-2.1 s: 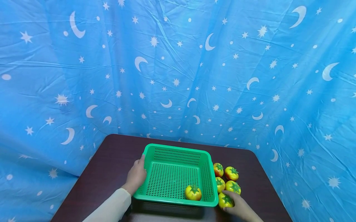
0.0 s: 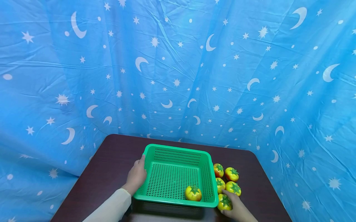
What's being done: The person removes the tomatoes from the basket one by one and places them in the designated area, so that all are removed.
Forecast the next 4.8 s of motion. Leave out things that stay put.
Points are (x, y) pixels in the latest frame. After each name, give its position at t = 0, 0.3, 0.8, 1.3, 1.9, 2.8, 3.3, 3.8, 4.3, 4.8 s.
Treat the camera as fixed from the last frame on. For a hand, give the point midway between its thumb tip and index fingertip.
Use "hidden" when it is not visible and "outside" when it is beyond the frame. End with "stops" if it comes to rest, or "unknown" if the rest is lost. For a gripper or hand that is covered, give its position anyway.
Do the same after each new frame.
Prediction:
right hand: (218, 202) (218, 201) (220, 189) (213, 172) (194, 165) (180, 177) (179, 190) (180, 196) stops

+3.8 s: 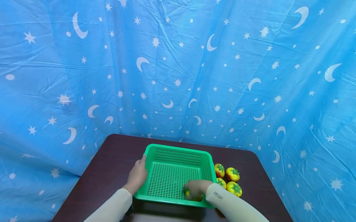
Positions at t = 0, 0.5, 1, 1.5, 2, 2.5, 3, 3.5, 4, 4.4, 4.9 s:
yellow-red tomato with green leaves: (193, 194) (194, 195) (193, 193) (192, 192) (194, 185) (199, 180) (202, 178) (209, 173) (218, 173) (227, 175) (234, 181)
right hand: (181, 196) (183, 197) (183, 196) (182, 194) (184, 187) (189, 181) (193, 179) (200, 173) (209, 173) (217, 175) (226, 181)

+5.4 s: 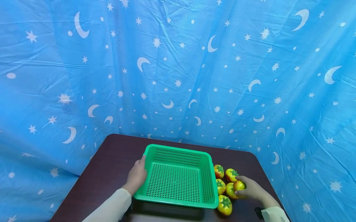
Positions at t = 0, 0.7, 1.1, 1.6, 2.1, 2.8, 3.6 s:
yellow-red tomato with green leaves: (240, 187) (240, 196) (240, 198) (239, 202) stops
right hand: (231, 187) (232, 197) (232, 199) (233, 204) (231, 206) (231, 204) (230, 203)

